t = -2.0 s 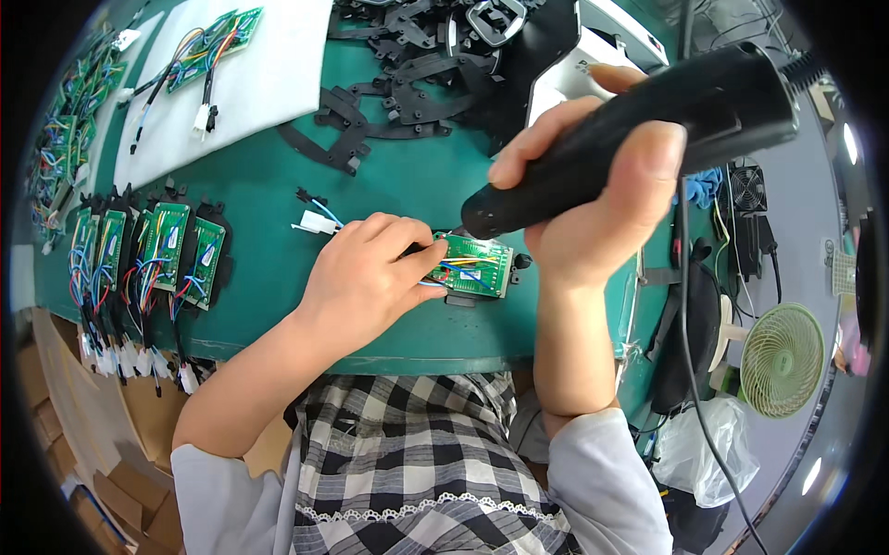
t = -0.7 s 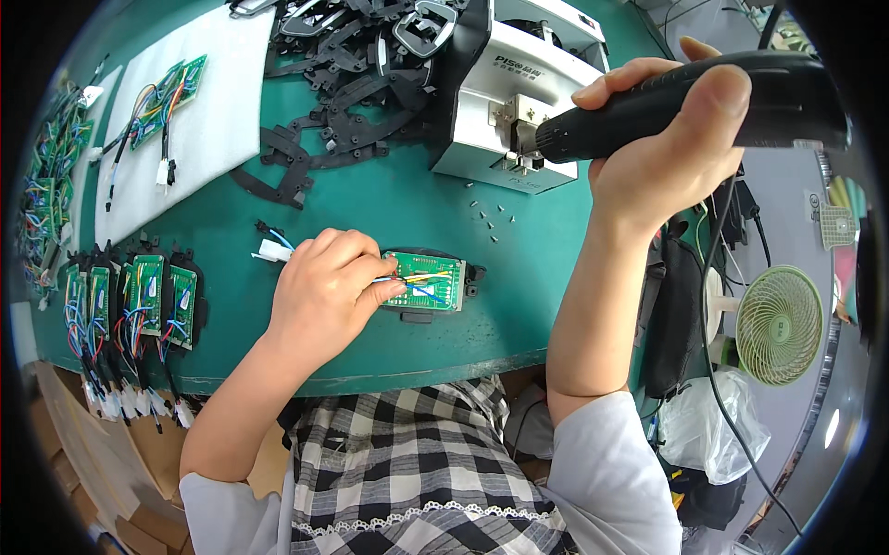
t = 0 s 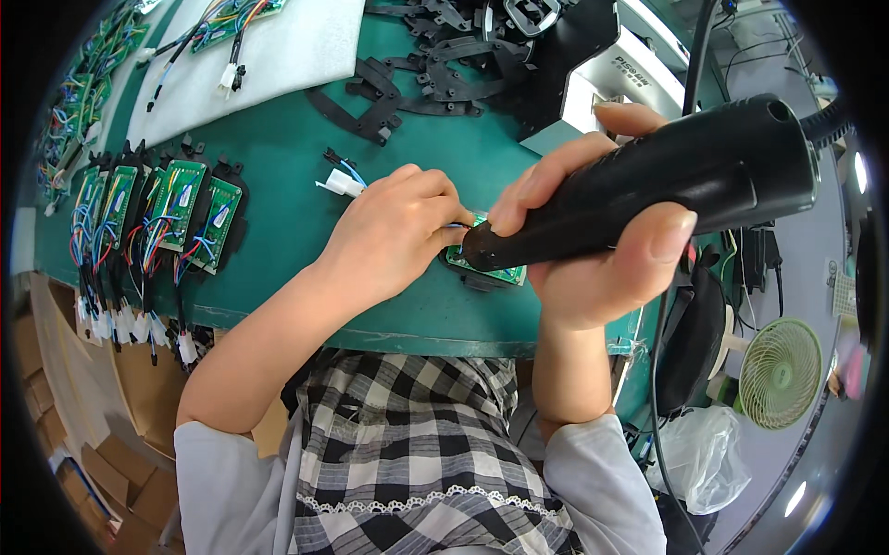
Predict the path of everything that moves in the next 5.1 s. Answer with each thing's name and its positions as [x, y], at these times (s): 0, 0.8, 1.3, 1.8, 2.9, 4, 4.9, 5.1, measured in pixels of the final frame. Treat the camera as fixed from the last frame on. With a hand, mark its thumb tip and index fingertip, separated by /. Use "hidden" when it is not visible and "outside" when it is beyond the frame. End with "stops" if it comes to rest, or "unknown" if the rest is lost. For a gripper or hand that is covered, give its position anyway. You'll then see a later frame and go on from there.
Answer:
black electric screwdriver: [642, 187] [646, 213] [676, 207] [647, 204] [669, 212] [748, 172] [697, 170] [706, 192]
green circuit board with wires: [479, 259] [485, 245] [76, 169] hidden hidden hidden hidden hidden
green circuit board with wires: [233, 17] [233, 17] [233, 17] [233, 17] outside [434, 204] [456, 237] [450, 229]
left hand: [454, 236]/[456, 224] [460, 238]/[466, 216] [83, 198]/[68, 186] [410, 64]/[441, 53] [277, 18]/[234, 21] [407, 254]/[396, 196] [430, 273]/[425, 229] [423, 267]/[414, 224]
right hand: [689, 224]/[593, 101] [741, 247]/[656, 126] [749, 201]/[693, 151] [719, 199]/[666, 155] [736, 220]/[694, 170] [817, 184]/[751, 107] [736, 188]/[666, 99] [779, 224]/[703, 113]

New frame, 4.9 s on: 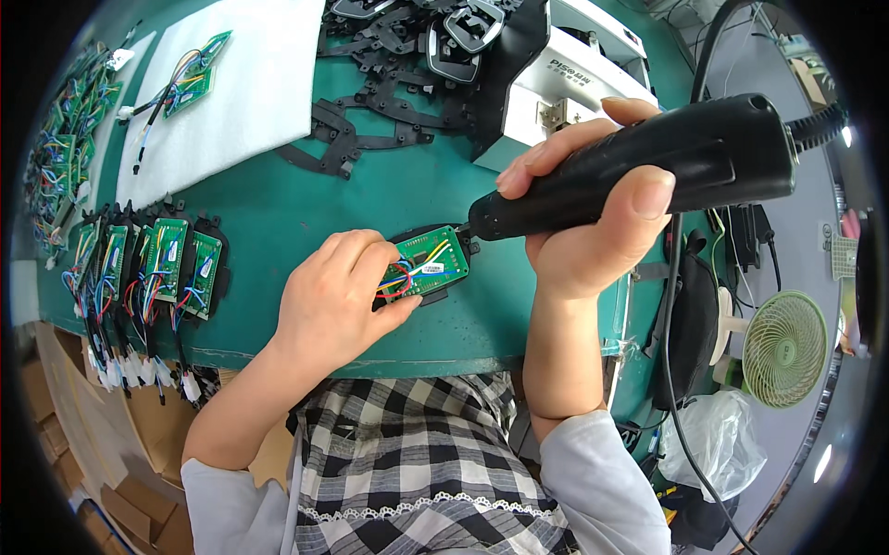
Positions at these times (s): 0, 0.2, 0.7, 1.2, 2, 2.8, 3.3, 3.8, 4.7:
black electric screwdriver: [632, 169] [648, 191] [659, 201] [686, 226] [690, 230] [668, 220] [643, 218] [642, 217] [749, 181]
green circuit board with wires: [421, 264] [413, 257] [354, 211] [382, 249] [382, 249] [429, 283] [428, 285] [426, 285] [438, 266]
black plastic bracket: [429, 277] [429, 277] [429, 277] [433, 317] [443, 307] [436, 305] [434, 303] [431, 303] [444, 285]
left hand: [403, 299]/[390, 260] [394, 295]/[379, 257] [338, 254]/[319, 211] [405, 305]/[386, 313] [430, 303]/[432, 267] [408, 310]/[405, 265] [405, 311]/[408, 269] [403, 313]/[403, 271] [412, 297]/[410, 235]
right hand: [664, 187]/[599, 97] [731, 213]/[643, 103] [760, 234]/[686, 125] [775, 269]/[728, 179] [772, 258]/[728, 188] [759, 254]/[688, 153] [685, 264]/[607, 136] [684, 260]/[606, 138] [825, 209]/[766, 120]

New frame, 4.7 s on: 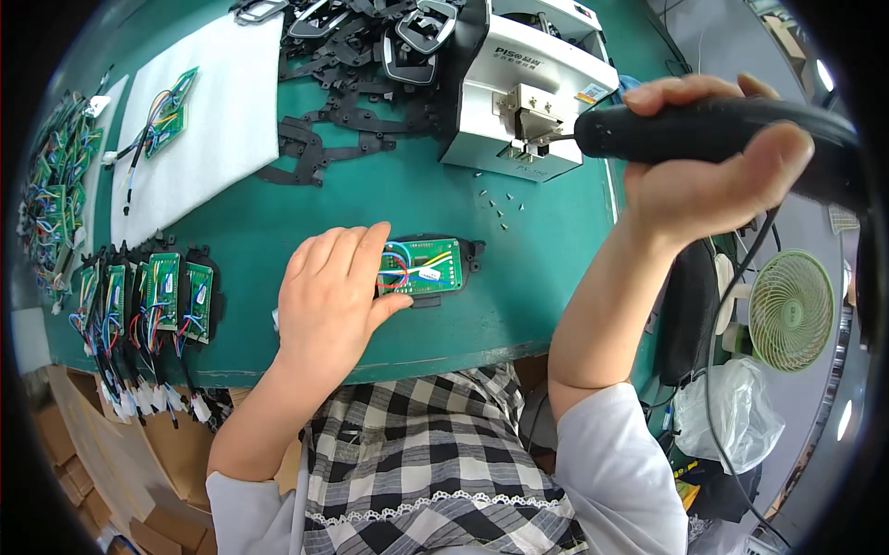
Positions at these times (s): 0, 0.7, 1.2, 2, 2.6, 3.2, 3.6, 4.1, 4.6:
black electric screwdriver: [715, 136] [624, 193] [612, 224] [695, 159] [604, 120] [451, 97] [587, 121] [674, 103] [623, 174]
green circuit board with wires: [417, 266] [424, 247] [426, 248] [434, 255] [438, 255] [425, 263] [436, 256] stops
black plastic bracket: [424, 284] [431, 265] [432, 266] [440, 273] [442, 273] [437, 286] [441, 274] stops
left hand: [396, 299]/[384, 240] [405, 284]/[382, 239] [409, 287]/[384, 237] [404, 292]/[394, 251] [410, 289]/[398, 253] [409, 289]/[399, 251] [409, 287]/[400, 251] [397, 272]/[395, 251] [395, 266]/[396, 246]
right hand: [802, 151]/[728, 69] [672, 216]/[595, 120] [629, 258]/[579, 147] [794, 182]/[718, 88] [740, 144]/[587, 40] [371, 185]/[387, 99] [663, 116]/[565, 52] [739, 84]/[676, 41] [722, 178]/[615, 79]

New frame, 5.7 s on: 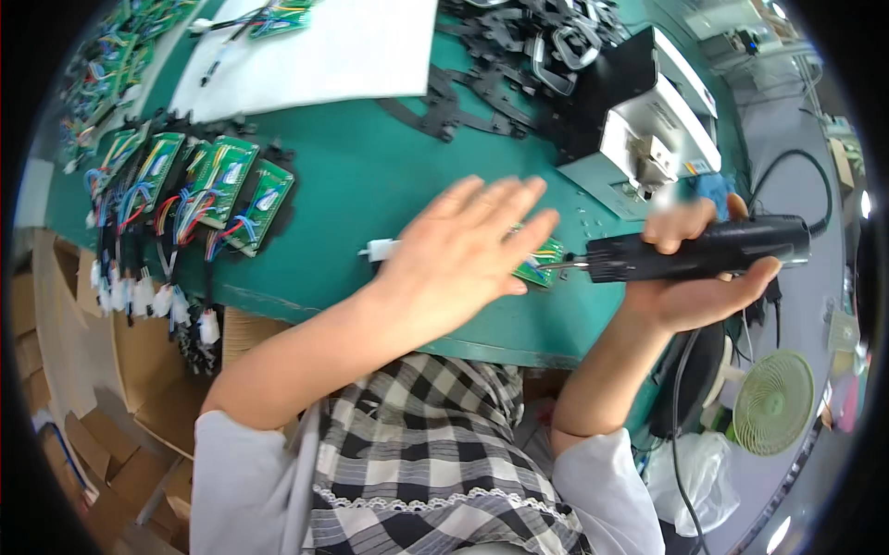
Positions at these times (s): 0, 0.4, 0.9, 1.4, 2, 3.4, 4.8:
black electric screwdriver: [699, 250] [697, 249] [674, 235] [680, 246] [685, 254] [774, 225] [704, 205]
green circuit board with wires: [532, 258] [141, 119] hidden hidden hidden hidden hidden
green circuit board with wires: [281, 19] [281, 19] [281, 19] [281, 19] [281, 19] [486, 220] [494, 247]
black plastic bracket: hidden hidden hidden hidden [500, 248] [500, 248] [498, 266]
left hand: [513, 275]/[536, 219] [148, 143]/[125, 116] [425, 47]/[427, 20] outside [496, 171]/[491, 134] [443, 255]/[473, 184] [461, 275]/[485, 216]
right hand: [777, 277]/[736, 187] [760, 252]/[726, 199] [741, 242]/[698, 184] [741, 251]/[708, 199] [744, 262]/[715, 211] [824, 248]/[790, 180] [727, 215]/[679, 150]

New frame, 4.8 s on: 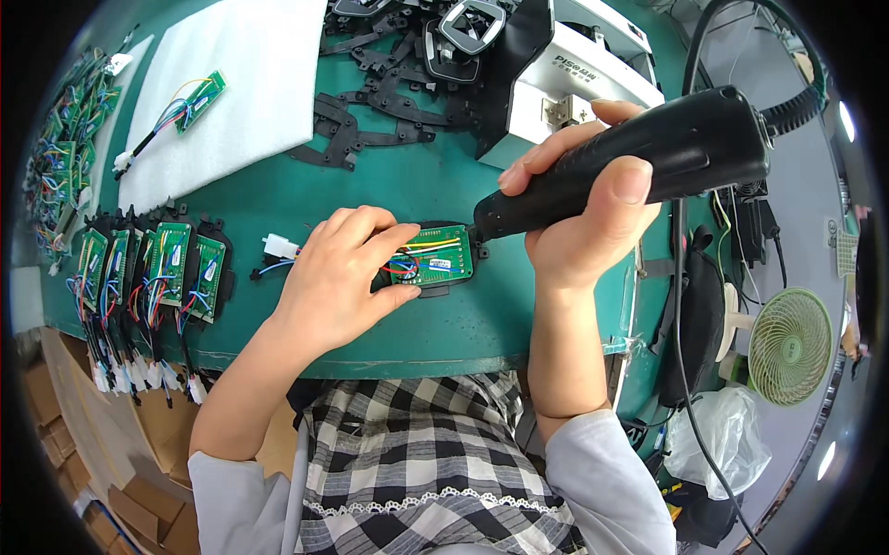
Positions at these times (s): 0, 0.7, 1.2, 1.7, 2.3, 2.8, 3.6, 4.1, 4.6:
black electric screwdriver: [625, 164] [742, 178] [727, 166] [643, 219] [701, 214] [726, 147] [557, 108] [539, 115] [749, 143]
green circuit board with wires: [428, 257] [436, 255] [440, 252] [441, 251] [441, 254] [451, 255] [449, 253] [442, 258] [451, 253]
black plastic bracket: [433, 276] [442, 275] [445, 272] [446, 272] [446, 273] [455, 274] stops
right hand: [643, 175]/[590, 101] [822, 204]/[764, 119] [800, 175]/[730, 92] [680, 257]/[623, 152] [792, 247]/[718, 143] [800, 152]/[741, 87] [529, 111]/[497, 59] [451, 211]/[457, 92] [820, 159]/[754, 89]

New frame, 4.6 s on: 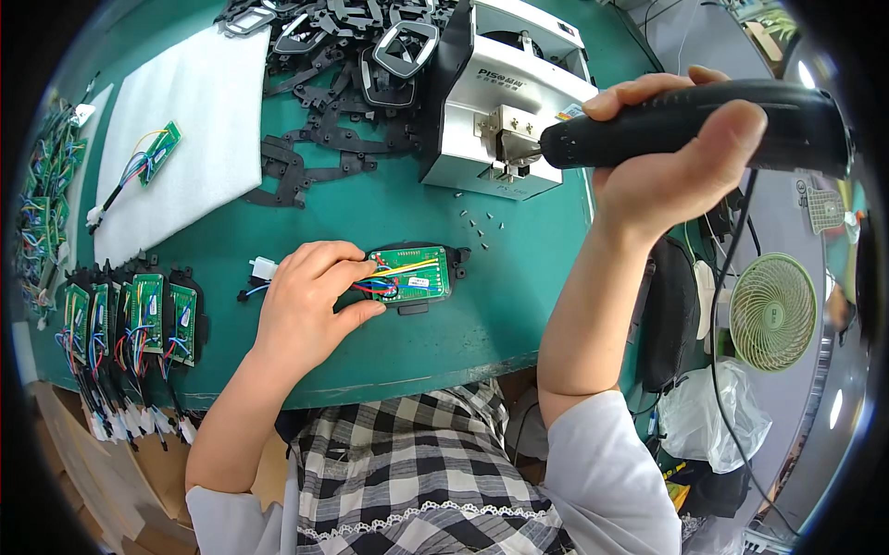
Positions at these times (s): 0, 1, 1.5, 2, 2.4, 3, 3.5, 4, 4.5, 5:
black electric screwdriver: [683, 122] [468, 203] [455, 206] [591, 193] [570, 187] [573, 196] [602, 199] [598, 196] [686, 166] [659, 127]
green circuit board with wires: [407, 275] [387, 272] [379, 271] [168, 259] hidden hidden hidden hidden hidden hidden
black plastic bracket: [413, 294] [413, 304] [411, 302] [181, 238] hidden hidden hidden hidden hidden hidden
green circuit board with wires: [158, 153] [158, 153] [158, 153] [158, 153] [158, 153] [158, 153] [158, 153] [156, 144] [380, 222] [365, 220]
black plastic bracket: [404, 49] [404, 49] [404, 49] [404, 49] [404, 49] [399, 45] [381, 265] [411, 264] stops
left hand: [372, 312]/[367, 270] [373, 305]/[367, 268] [373, 302]/[365, 270] [173, 301]/[126, 266] [189, 242]/[159, 213] [405, 75]/[383, 67] [360, 260]/[358, 239] [162, 168]/[142, 146] [356, 265]/[351, 194] [355, 260]/[339, 195]
right hand: [762, 122]/[687, 65] [416, 310]/[414, 156] [438, 287]/[396, 161] [673, 155]/[596, 128] [653, 151]/[575, 126] [647, 169]/[578, 143] [682, 183]/[612, 135] [674, 178]/[612, 138] [781, 190]/[710, 102] [735, 108]/[673, 66]

